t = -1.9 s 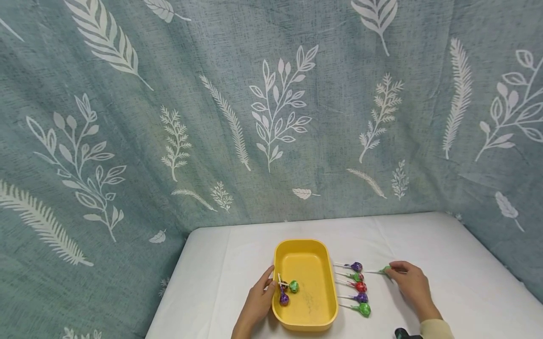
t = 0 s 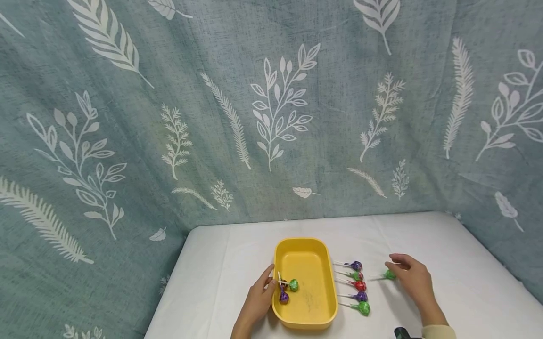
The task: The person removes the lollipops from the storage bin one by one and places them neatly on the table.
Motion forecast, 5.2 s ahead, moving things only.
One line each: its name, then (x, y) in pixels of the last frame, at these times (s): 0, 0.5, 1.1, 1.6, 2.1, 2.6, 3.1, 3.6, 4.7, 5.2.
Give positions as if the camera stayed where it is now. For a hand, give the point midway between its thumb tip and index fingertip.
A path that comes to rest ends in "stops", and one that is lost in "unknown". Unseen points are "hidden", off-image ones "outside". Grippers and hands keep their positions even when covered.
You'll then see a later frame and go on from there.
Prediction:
green lollipop: (294, 285) (294, 285) (294, 285) (294, 285) (294, 285) (294, 285) (294, 285) (292, 286) (296, 271) (301, 264)
right hand: (391, 257) (367, 246) (331, 245) (310, 253) (302, 264) (299, 266) (299, 276) (298, 280) (302, 268) (304, 259)

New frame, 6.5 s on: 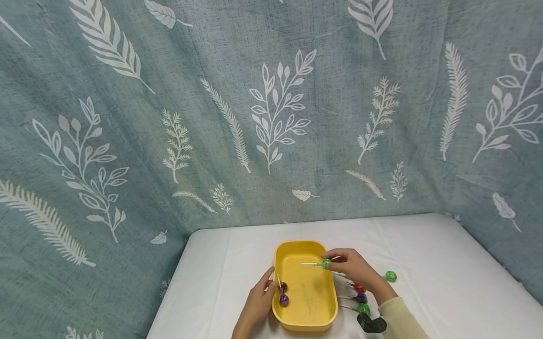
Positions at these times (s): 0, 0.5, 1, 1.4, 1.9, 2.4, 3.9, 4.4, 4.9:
green lollipop: (326, 264) (344, 264) (362, 271) (375, 280) (388, 285) (392, 288) stops
right hand: (326, 258) (345, 259) (363, 267) (375, 274) (387, 279) (391, 281) (375, 267) (355, 262) (333, 257)

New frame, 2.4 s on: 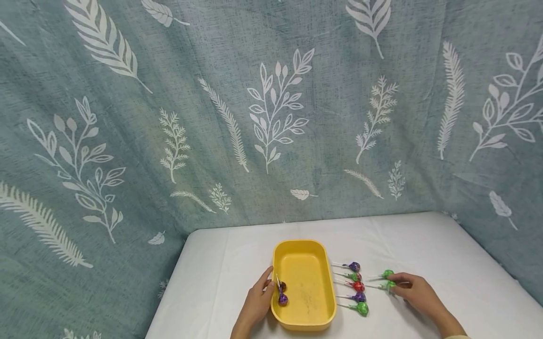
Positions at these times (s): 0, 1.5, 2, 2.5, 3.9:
right hand: (390, 280) (373, 266) (353, 261) (332, 256) (294, 262)

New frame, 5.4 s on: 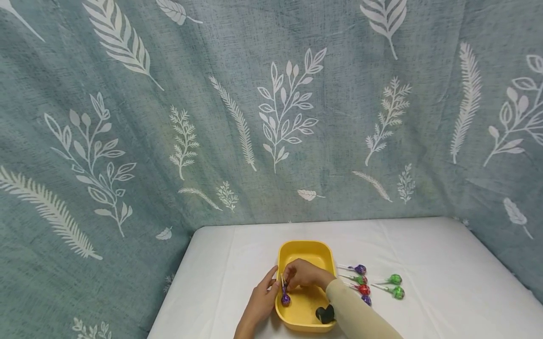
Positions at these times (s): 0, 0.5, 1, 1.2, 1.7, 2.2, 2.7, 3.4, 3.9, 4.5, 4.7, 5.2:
dark red lollipop with yellow stick: (287, 283) (290, 276) (291, 269) (291, 267) (295, 262) (302, 259) (312, 261) (327, 264) (337, 267) (351, 273) (357, 274) (375, 283)
right hand: (293, 281) (296, 275) (296, 268) (296, 265) (298, 260) (306, 256) (315, 257) (328, 259) (338, 261) (352, 266) (358, 269) (375, 277)

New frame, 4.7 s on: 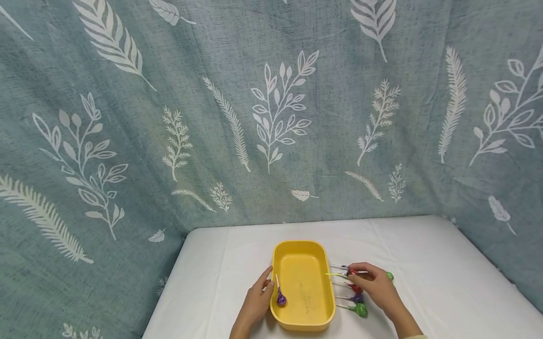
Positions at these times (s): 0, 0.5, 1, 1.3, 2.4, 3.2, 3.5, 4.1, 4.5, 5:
dark red lollipop with yellow stick: (350, 272) (368, 280) (383, 289) (389, 292) (392, 300) stops
right hand: (351, 267) (367, 275) (382, 283) (387, 285) (392, 295) (393, 289) (387, 280) (363, 267) (343, 262) (323, 261)

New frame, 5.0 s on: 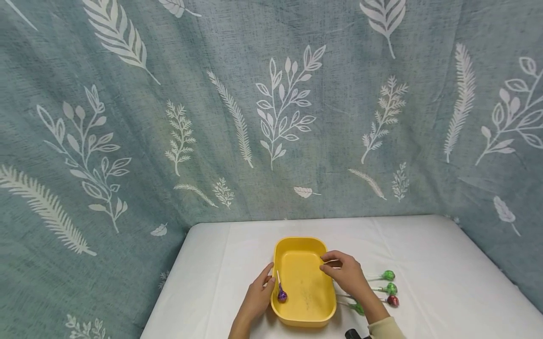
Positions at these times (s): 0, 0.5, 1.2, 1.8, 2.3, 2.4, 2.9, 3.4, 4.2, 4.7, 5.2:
purple lollipop: (283, 296) (283, 296) (283, 296) (283, 296) (281, 295) (281, 294) (282, 293) (282, 292) (291, 283) (296, 276) (297, 274)
right hand: (325, 259) (307, 259) (289, 266) (285, 283) (284, 283) (285, 282) (285, 281) (286, 275) (289, 267) (291, 262) (293, 261)

